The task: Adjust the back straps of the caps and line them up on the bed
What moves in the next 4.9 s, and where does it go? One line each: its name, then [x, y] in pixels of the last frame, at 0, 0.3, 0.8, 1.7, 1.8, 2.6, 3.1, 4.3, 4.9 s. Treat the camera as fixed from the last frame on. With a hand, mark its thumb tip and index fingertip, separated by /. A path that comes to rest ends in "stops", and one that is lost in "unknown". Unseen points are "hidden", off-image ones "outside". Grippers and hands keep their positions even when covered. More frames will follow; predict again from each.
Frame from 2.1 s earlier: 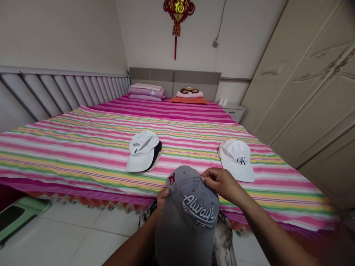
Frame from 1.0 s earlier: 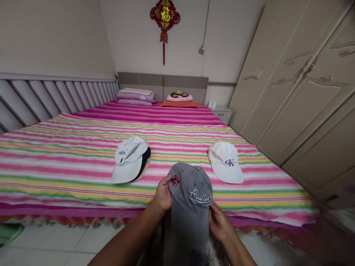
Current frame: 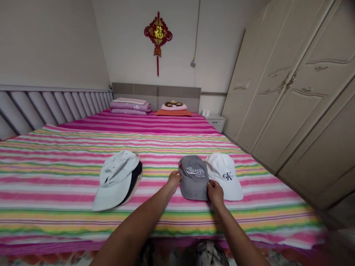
white cap with polo logo: [117, 178] [117, 178] [117, 178] [115, 179] [116, 178] [99, 179] [93, 166] [161, 250] outside
left hand: [185, 177]/[182, 171] [184, 179]/[180, 171] [179, 193]/[176, 183] [108, 204]/[109, 206] [110, 200]/[111, 200] [91, 201]/[91, 203] [80, 185]/[78, 179] [135, 227]/[146, 212] [133, 230]/[139, 224]
right hand: [208, 180]/[208, 181] [206, 185]/[207, 182] [194, 198]/[200, 186] [196, 222]/[195, 209] [189, 241]/[186, 227] [184, 251]/[181, 243] [183, 257]/[180, 250] [190, 227]/[183, 223] [205, 249]/[193, 239]

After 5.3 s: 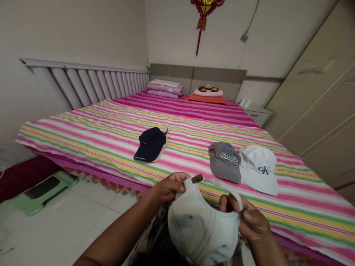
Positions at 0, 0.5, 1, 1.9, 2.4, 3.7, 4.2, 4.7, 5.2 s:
white cap with polo logo: [202, 224] [202, 234] [201, 240] [200, 239] [202, 239] [202, 241] [201, 240] [199, 240] [198, 234]
left hand: [186, 190]/[191, 185] [197, 192]/[202, 185] [198, 191]/[199, 183] [197, 190]/[196, 184] [199, 192]/[200, 186] [201, 197]/[210, 187] [200, 196]/[209, 187] [201, 195]/[207, 188] [199, 188]/[203, 182]
right hand: [245, 212]/[236, 211] [249, 213]/[240, 211] [242, 193]/[234, 192] [214, 194]/[219, 200] [208, 192]/[212, 202] [209, 192]/[211, 200] [207, 193]/[210, 200] [207, 190]/[210, 200] [207, 193]/[208, 190]

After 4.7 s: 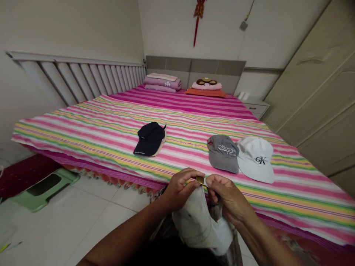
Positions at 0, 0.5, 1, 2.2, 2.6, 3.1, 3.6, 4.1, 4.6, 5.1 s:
white cap with polo logo: [199, 224] [198, 219] [198, 224] [195, 220] [192, 219] [193, 220] [193, 222] [193, 222] [194, 224] [191, 224]
left hand: [200, 183]/[206, 177] [198, 177]/[202, 172] [199, 185]/[206, 175] [201, 182]/[196, 182] [195, 173]/[192, 170] [199, 182]/[195, 176] [198, 184]/[195, 176] [192, 173]/[192, 182] [189, 173]/[188, 183] [195, 169]/[197, 177]
right hand: [206, 179]/[209, 188] [206, 182]/[207, 179] [206, 179]/[208, 186] [204, 179]/[209, 179] [207, 184]/[209, 192] [206, 176]/[206, 190] [203, 176]/[204, 185] [195, 185]/[197, 183] [200, 187]/[203, 189] [198, 181]/[198, 178]

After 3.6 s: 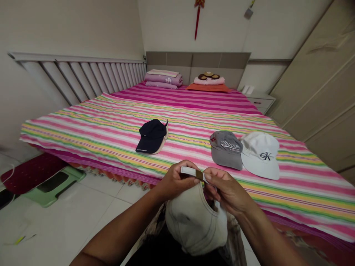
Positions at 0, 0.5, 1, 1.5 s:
left hand: [200, 181]/[197, 173] [194, 170]/[195, 179] [191, 170]/[190, 180] [197, 166]/[199, 174]
right hand: [206, 173]/[207, 182] [197, 182]/[200, 180] [203, 184]/[205, 186] [201, 178]/[201, 175]

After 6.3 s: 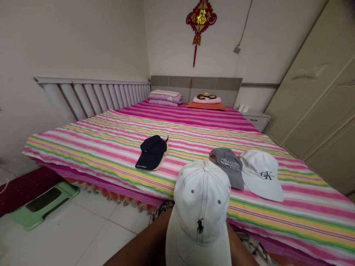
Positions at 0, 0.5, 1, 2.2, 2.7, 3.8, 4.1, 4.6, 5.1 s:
white cap with polo logo: hidden [201, 211] [194, 202] [200, 154] [197, 160] stops
navy blue cap: [152, 151] [152, 151] [152, 151] [152, 151] [152, 151] [181, 170] [196, 208] [200, 208] [205, 227]

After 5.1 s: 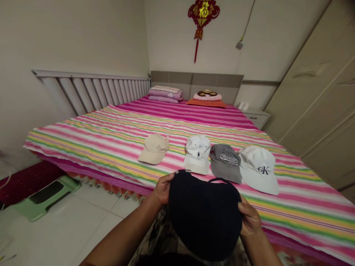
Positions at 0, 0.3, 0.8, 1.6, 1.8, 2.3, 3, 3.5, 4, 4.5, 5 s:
navy blue cap: [204, 216] [205, 221] [203, 231] [200, 241] [200, 239] [200, 238] [201, 239] [201, 238] stops
left hand: [176, 175]/[180, 175] [180, 180]/[183, 178] [186, 187]/[189, 185] [189, 192]/[192, 191] [191, 192]/[192, 192] [192, 192]/[193, 191] [195, 195]/[196, 194] [199, 198]/[199, 196] [201, 198]/[200, 197] [201, 193]/[199, 194] [201, 194]/[199, 195]
right hand: [234, 204]/[222, 191] [241, 208]/[230, 199] [243, 209]/[238, 216] [233, 193]/[226, 194] [226, 188]/[222, 195] [209, 192]/[211, 201] [205, 196]/[208, 205] [206, 198]/[211, 206] [206, 196]/[209, 205] [208, 190]/[212, 198] [208, 192]/[210, 198]

